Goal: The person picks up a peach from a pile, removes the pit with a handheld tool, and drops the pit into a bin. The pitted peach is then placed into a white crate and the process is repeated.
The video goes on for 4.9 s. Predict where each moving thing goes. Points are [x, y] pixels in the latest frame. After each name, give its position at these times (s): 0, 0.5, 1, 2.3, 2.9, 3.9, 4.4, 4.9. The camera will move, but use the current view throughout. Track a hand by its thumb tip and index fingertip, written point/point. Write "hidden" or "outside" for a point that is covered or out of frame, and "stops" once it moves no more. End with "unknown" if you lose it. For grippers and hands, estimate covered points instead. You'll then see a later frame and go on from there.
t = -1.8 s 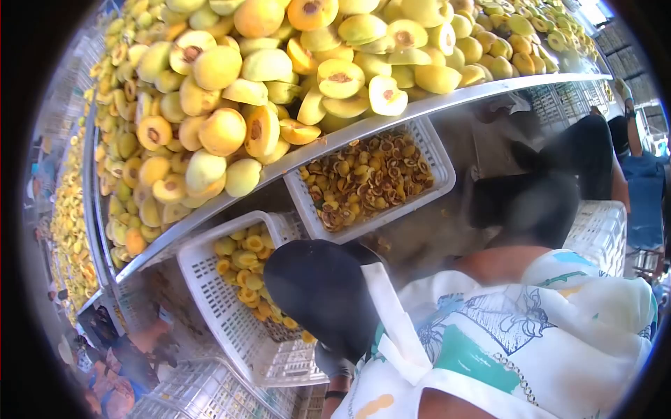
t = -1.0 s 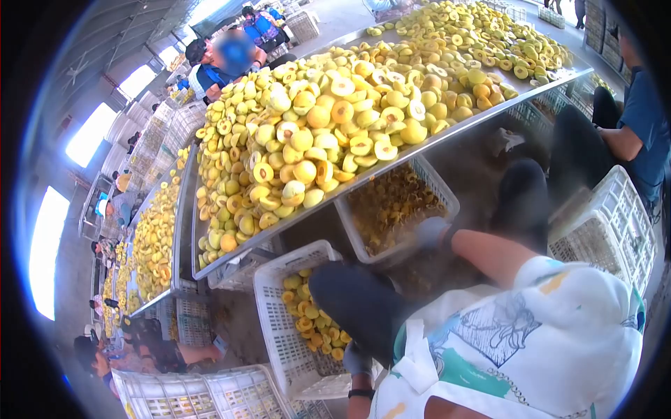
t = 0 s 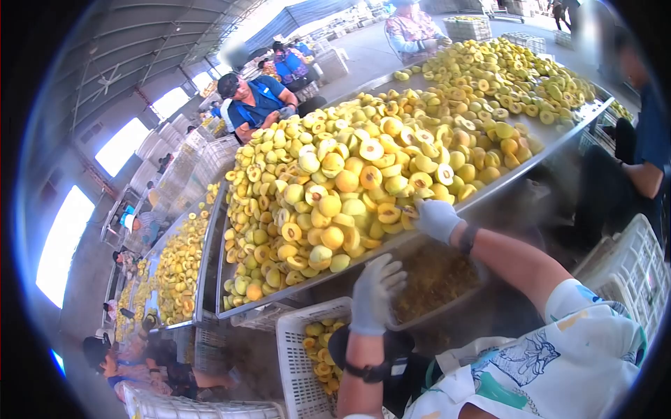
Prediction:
wooden-handled pitting tool: hidden [427, 245] [426, 265] [437, 272] [432, 282] [425, 272] [427, 276] [424, 284]
yellow peach half: [410, 217] [424, 267] [408, 270] [368, 280] hidden hidden hidden hidden
pale green-yellow peach half: [320, 257] [320, 257] [320, 257] [320, 257] [322, 253] [395, 277] [406, 281] [410, 283]
left hand: [374, 268]/[384, 258] [415, 248]/[426, 242] [388, 257]/[404, 252] [360, 268]/[361, 266] [337, 259]/[314, 241] [388, 269]/[393, 260] [397, 267]/[409, 265] [395, 269]/[407, 269]
right hand: [414, 220]/[421, 212] [425, 264]/[424, 261] [436, 277]/[431, 260] [439, 282]/[442, 279] [438, 289]/[440, 284] [433, 283]/[429, 270] [432, 289]/[435, 276] [431, 298]/[435, 288]

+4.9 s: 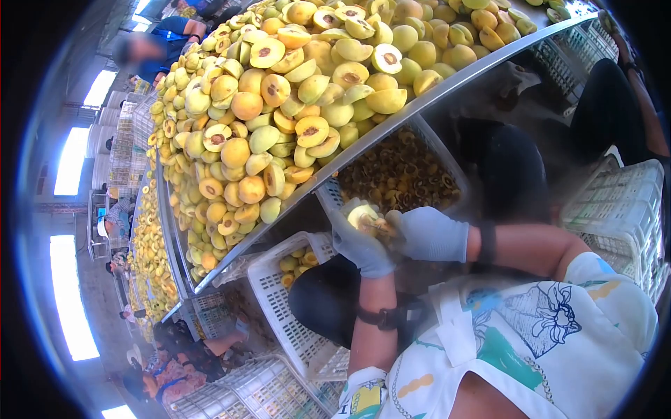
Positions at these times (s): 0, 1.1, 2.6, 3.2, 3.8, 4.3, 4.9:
wooden-handled pitting tool: [380, 224] [407, 206] [387, 213] [393, 227] [395, 231] [399, 203] [403, 216]
pale green-yellow peach half: [363, 219] [248, 283] hidden hidden hidden hidden hidden
yellow peach half: hidden hidden [366, 213] [376, 211] [374, 215] [254, 280] hidden
left hand: [335, 212]/[355, 205] [241, 268]/[233, 264] [341, 203]/[357, 192] [351, 201]/[363, 192] [349, 202]/[366, 194] [249, 268]/[242, 262] [238, 220]/[240, 219]
right hand: [392, 244]/[396, 226] [424, 213]/[423, 204] [401, 224]/[400, 210] [399, 243]/[394, 231] [401, 252]/[394, 250] [410, 222]/[409, 216] [420, 223]/[413, 215]

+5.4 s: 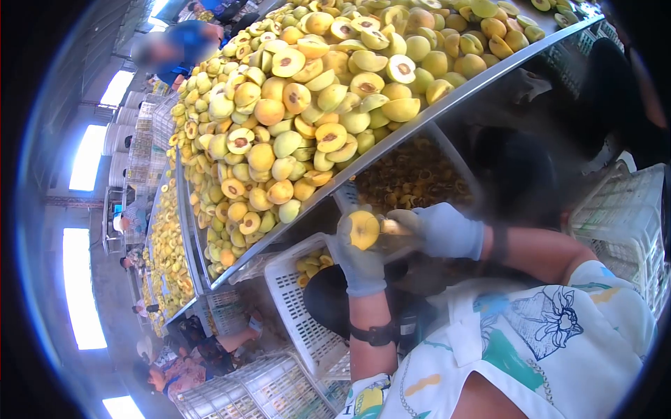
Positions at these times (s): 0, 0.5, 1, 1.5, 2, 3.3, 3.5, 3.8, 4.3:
wooden-handled pitting tool: [391, 226] [397, 225] [402, 230] [410, 230] [402, 228] [409, 217] [403, 232] [410, 225] [414, 244]
golden peach half: [363, 229] [376, 222] [383, 218] [403, 218] [383, 207] hidden hidden hidden hidden
pale yellow peach half: hidden hidden hidden hidden hidden [334, 232] [369, 234] [386, 227] [380, 239]
left hand: [343, 221]/[354, 209] [354, 215]/[368, 204] [362, 203]/[380, 197] [388, 192]/[401, 203] [356, 190]/[365, 182] [307, 233]/[324, 224] [346, 231]/[370, 218] [369, 223]/[383, 216] [371, 232]/[375, 226]
right hand: [406, 242]/[395, 218] [407, 241]/[411, 227] [407, 247]/[410, 252] [414, 244]/[415, 253] [409, 243]/[410, 251] [419, 234]/[411, 219] [413, 249]/[408, 231] [420, 244]/[422, 229] [426, 252]/[429, 242]

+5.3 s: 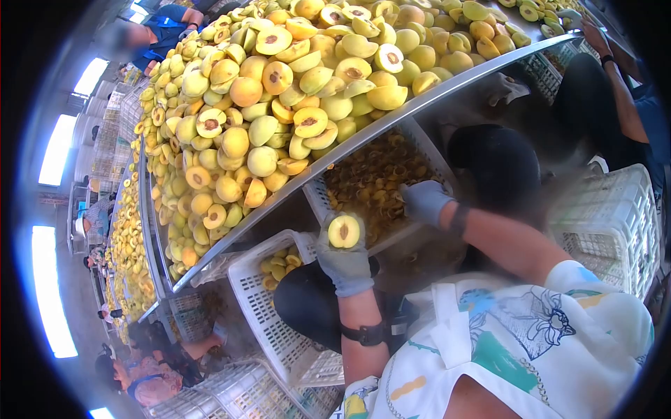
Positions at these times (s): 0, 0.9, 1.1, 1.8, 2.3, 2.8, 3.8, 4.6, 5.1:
wooden-handled pitting tool: [404, 190] [381, 233] [380, 236] [379, 233] [386, 241] [382, 221] [388, 235] [379, 224] [378, 236]
pale yellow peach half: [344, 231] [361, 229] [361, 229] [363, 226] [371, 226] [307, 246] hidden hidden hidden
yellow peach half: [214, 217] [214, 217] [214, 217] [214, 217] [214, 217] [214, 217] [198, 225] [359, 226] [361, 229]
left hand: [334, 226]/[334, 213] [336, 216]/[349, 214] [335, 215]/[349, 214] [337, 217]/[353, 212] [343, 212]/[362, 212] [291, 237]/[298, 230] [201, 227]/[190, 224] [336, 213]/[350, 199] [333, 217]/[350, 214]
right hand: [410, 207]/[408, 199] [390, 246]/[395, 235] [387, 250]/[392, 239] [390, 246]/[395, 234] [386, 259]/[385, 253] [391, 242]/[390, 241] [397, 246]/[397, 234] [392, 238]/[395, 222] [387, 250]/[394, 240]

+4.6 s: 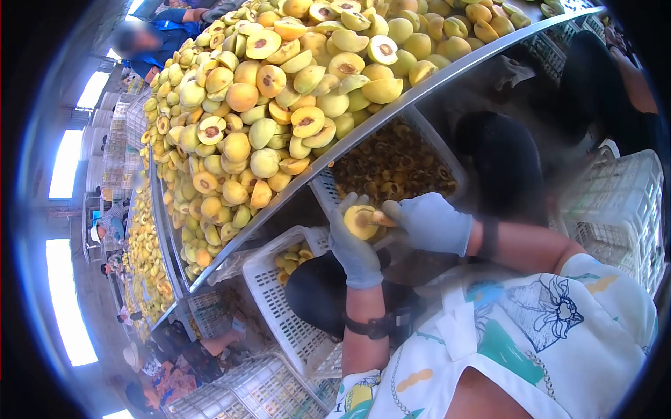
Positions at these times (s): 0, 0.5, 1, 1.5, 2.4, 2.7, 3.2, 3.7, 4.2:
wooden-handled pitting tool: [382, 219] [381, 231] [386, 227] [384, 233] [391, 226] [378, 206] [384, 213] [389, 214] [382, 228]
orange peach half: [261, 194] [261, 194] [261, 194] [261, 194] [258, 193] [311, 219] [359, 224] [363, 220] [359, 230]
left hand: [337, 211]/[352, 196] [334, 215]/[352, 211] [337, 211]/[355, 202] [333, 206]/[359, 203] [265, 192]/[255, 204] [321, 233]/[298, 205] [341, 216]/[345, 197] [340, 218]/[351, 200] [320, 223]/[348, 214]
right hand: [395, 233]/[397, 216] [391, 245]/[398, 234] [391, 249]/[392, 251] [393, 246]/[401, 254] [399, 234]/[402, 224] [377, 222]/[382, 230] [382, 227]/[380, 220] [382, 220]/[388, 235] [392, 243]/[396, 227]

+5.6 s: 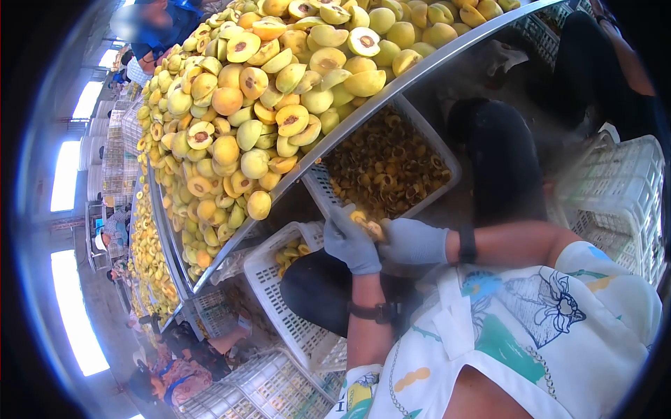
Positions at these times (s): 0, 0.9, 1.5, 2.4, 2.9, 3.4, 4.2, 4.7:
wooden-handled pitting tool: [374, 229] [375, 232] [382, 232] [383, 235] [385, 235] [382, 239] [375, 205] [393, 218]
orange peach half: [360, 219] [360, 222] [368, 220] [369, 221] [374, 222] [368, 225] [274, 302] hidden
left hand: [334, 208]/[345, 208] [332, 210]/[352, 207] [345, 202]/[365, 206] [344, 204]/[365, 206] [355, 201]/[373, 210] [345, 206]/[362, 210] [246, 302]/[257, 289] [342, 317]/[348, 318]
right hand: [381, 245]/[385, 236] [382, 251]/[386, 257] [389, 252]/[396, 258] [387, 254]/[395, 258] [391, 255]/[399, 258] [387, 258]/[387, 256] [378, 224]/[381, 213] [403, 229]/[397, 213]

